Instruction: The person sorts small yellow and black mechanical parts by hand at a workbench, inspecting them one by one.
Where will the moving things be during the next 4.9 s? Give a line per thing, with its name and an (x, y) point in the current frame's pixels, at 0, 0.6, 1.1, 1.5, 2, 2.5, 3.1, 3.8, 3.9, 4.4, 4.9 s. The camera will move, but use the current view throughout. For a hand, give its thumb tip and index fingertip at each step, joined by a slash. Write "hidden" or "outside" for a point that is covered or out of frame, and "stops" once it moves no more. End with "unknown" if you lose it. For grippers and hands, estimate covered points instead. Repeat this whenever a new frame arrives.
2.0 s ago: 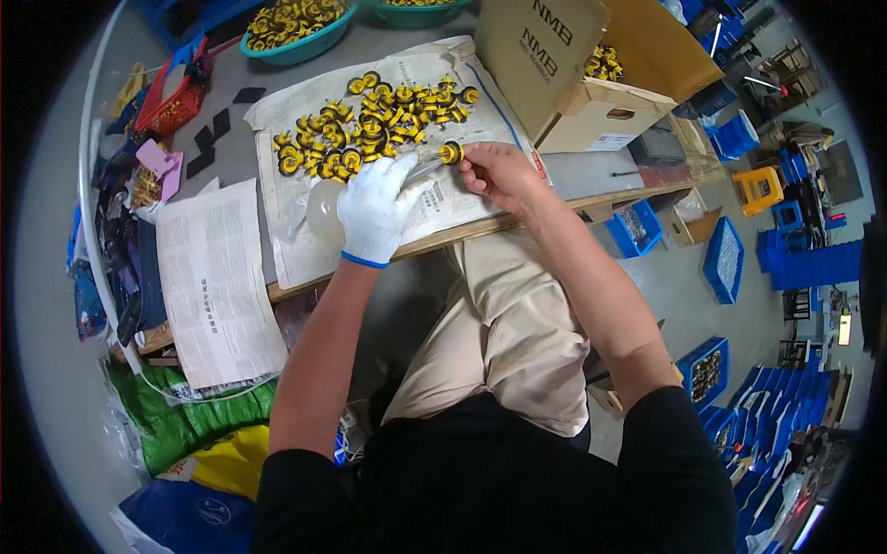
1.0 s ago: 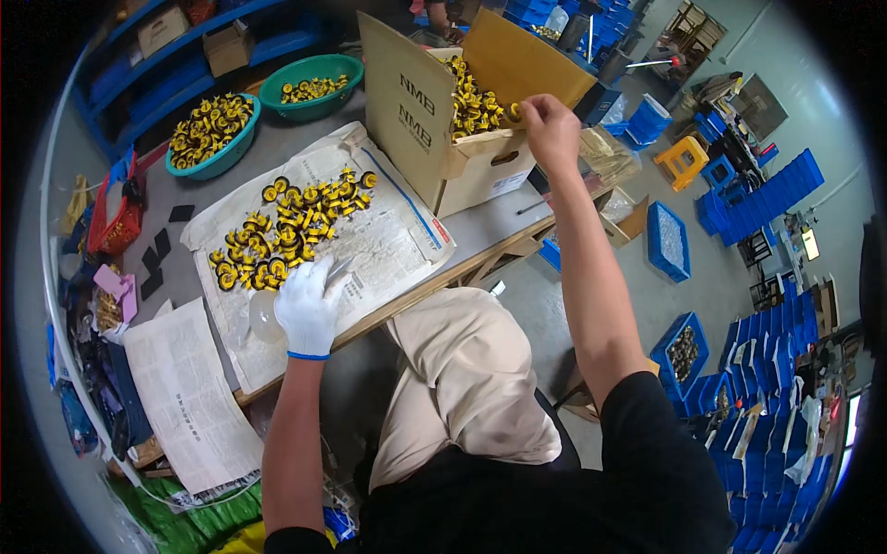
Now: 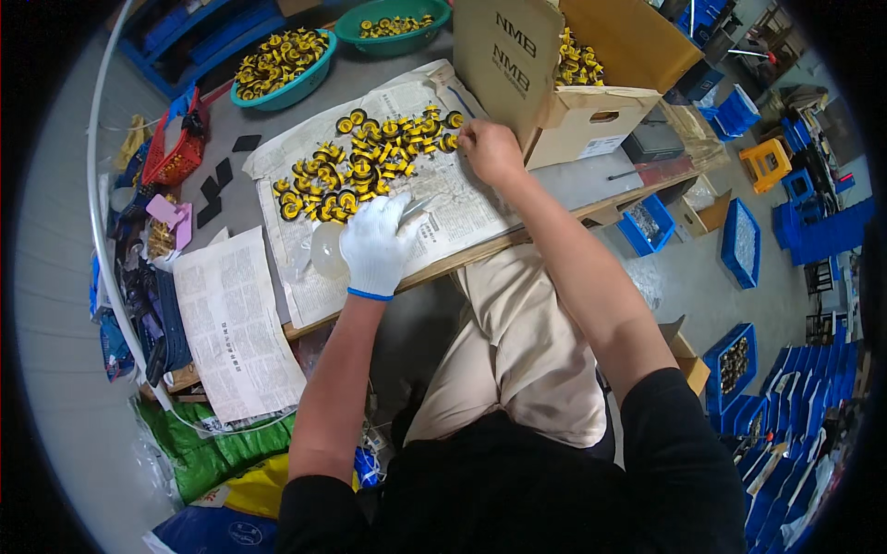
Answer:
yellow and black wheel-shaped part: (449, 141) (446, 176) (440, 185) (441, 187) (441, 188) (440, 193) hidden hidden hidden (454, 161) (443, 176)
right hand: (462, 138)/(464, 136) (462, 173)/(457, 178) (456, 177)/(451, 185) (455, 178)/(452, 190) (456, 179)/(455, 193) (454, 177)/(459, 189) (439, 165)/(438, 157) (429, 172)/(434, 163) (433, 172)/(437, 165) (468, 165)/(469, 162) (459, 169)/(455, 174)

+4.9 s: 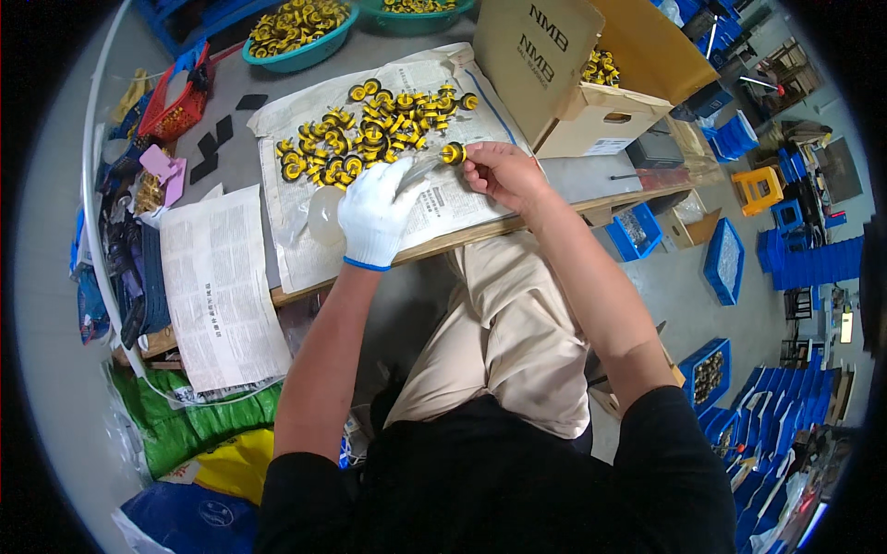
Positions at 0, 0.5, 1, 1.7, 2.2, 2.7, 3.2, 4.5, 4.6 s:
yellow and black wheel-shaped part: (452, 154) (445, 158) (447, 159) (448, 160) (452, 158) (554, 123) hidden hidden hidden
right hand: (467, 150)/(463, 154) (458, 157)/(453, 159) (458, 155)/(456, 163) (459, 156)/(461, 168) (462, 153)/(463, 166) (570, 120)/(562, 129) (641, 80)/(646, 86) (480, 148)/(481, 126) (489, 142)/(492, 122)

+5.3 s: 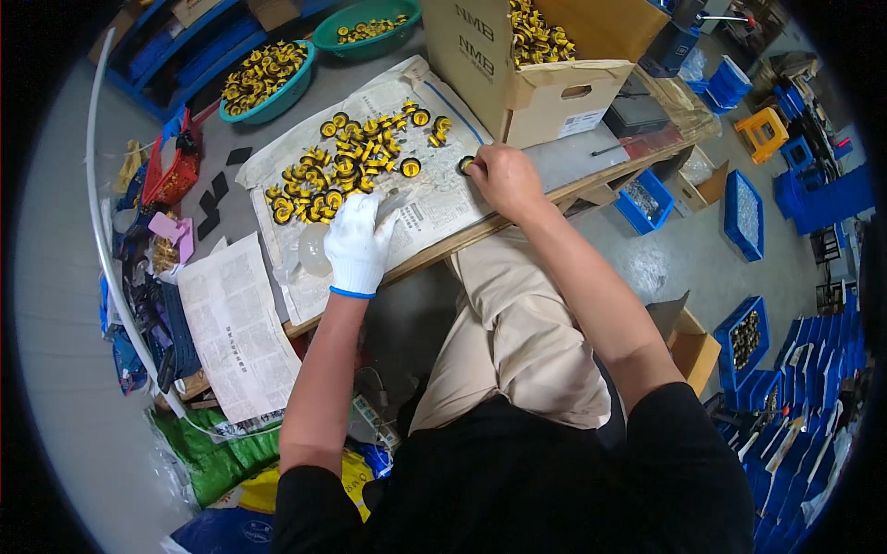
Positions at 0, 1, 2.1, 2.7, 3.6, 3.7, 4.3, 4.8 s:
metal tweezers: (389, 206) (406, 190) (410, 194) (403, 191) stops
yellow and black wheel-shaped part: (467, 165) (440, 169) (432, 178) (434, 175) (433, 168) (430, 167) (439, 162) (446, 159)
left hand: (394, 216)/(383, 195) (413, 208)/(393, 185) (414, 210)/(399, 192) (410, 204)/(391, 184) stops
right hand: (469, 168)/(479, 165) (453, 162)/(450, 171) (441, 168)/(445, 181) (442, 166)/(448, 181) (446, 166)/(459, 161) (442, 170)/(456, 165) (423, 173)/(424, 167) (457, 155)/(461, 154)

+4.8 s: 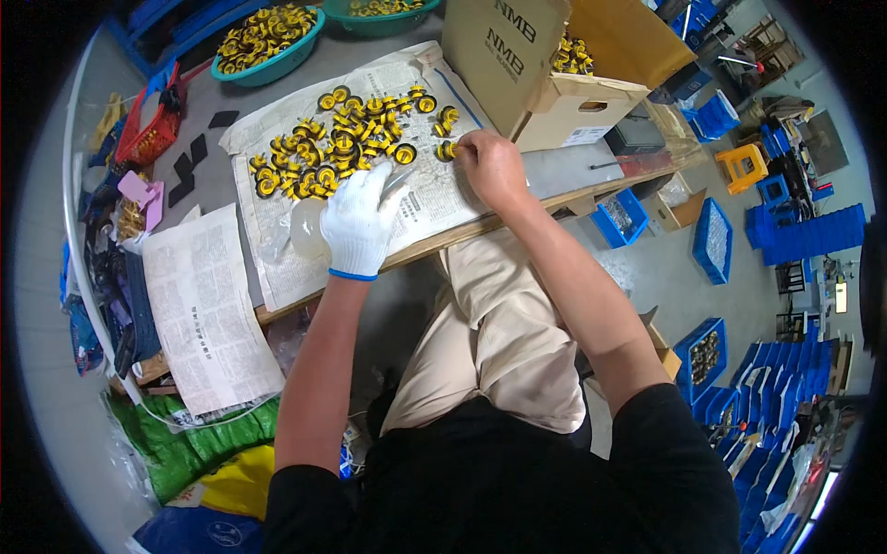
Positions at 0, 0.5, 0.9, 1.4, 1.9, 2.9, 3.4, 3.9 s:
yellow and black wheel-shaped part: (446, 151) (432, 160) (427, 165) (430, 165) (430, 165) hidden hidden hidden
right hand: (458, 149)/(462, 148) (445, 155)/(441, 163) (441, 159)/(437, 167) (441, 158)/(441, 171) (441, 157)/(443, 171) (618, 58)/(623, 61) (455, 130)/(456, 121) (451, 128)/(449, 116)

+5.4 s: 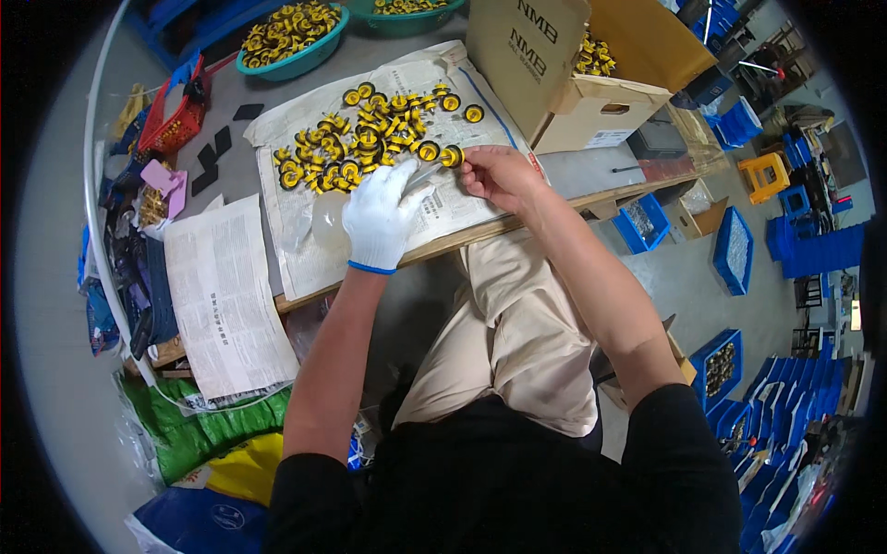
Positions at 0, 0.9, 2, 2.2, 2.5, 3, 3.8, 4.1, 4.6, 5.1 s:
metal tweezers: (421, 172) (425, 177) (415, 172) (409, 175) (406, 184) (399, 180) (423, 171) stops
right hand: (465, 153)/(458, 156) (460, 157)/(459, 165) (461, 155)/(470, 162) (469, 145)/(479, 145) (467, 159)/(474, 160) (455, 160)/(462, 165) (469, 150)/(464, 156) (464, 154)/(459, 160) (462, 154)/(460, 166) (463, 156)/(463, 168)

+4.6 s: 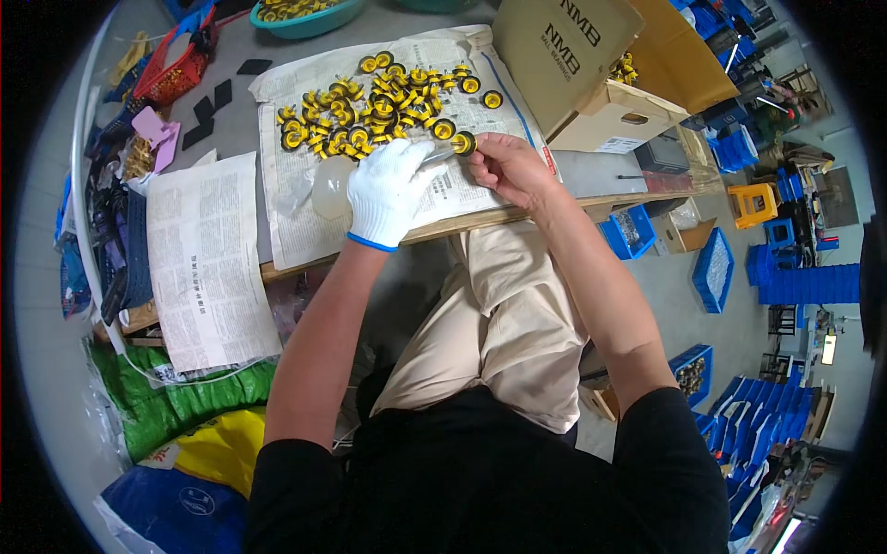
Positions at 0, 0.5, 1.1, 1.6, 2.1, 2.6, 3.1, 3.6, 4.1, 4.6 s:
yellow and black wheel-shaped part: (463, 143) (465, 143) (469, 143) (661, 86) hidden hidden hidden hidden hidden hidden
yellow and black wheel-shaped part: (443, 129) (443, 129) (443, 129) (443, 129) (443, 129) (437, 128) (464, 140) (468, 135) (462, 141) (463, 142)
right hand: (475, 137)/(472, 149) (476, 140)/(475, 151) (479, 141)/(481, 156) (664, 88)/(662, 92) (652, 86)/(653, 88) (438, 139)/(452, 139) (474, 141)/(476, 139) (483, 137)/(477, 140) (476, 138)/(470, 144) (473, 138)/(470, 149)

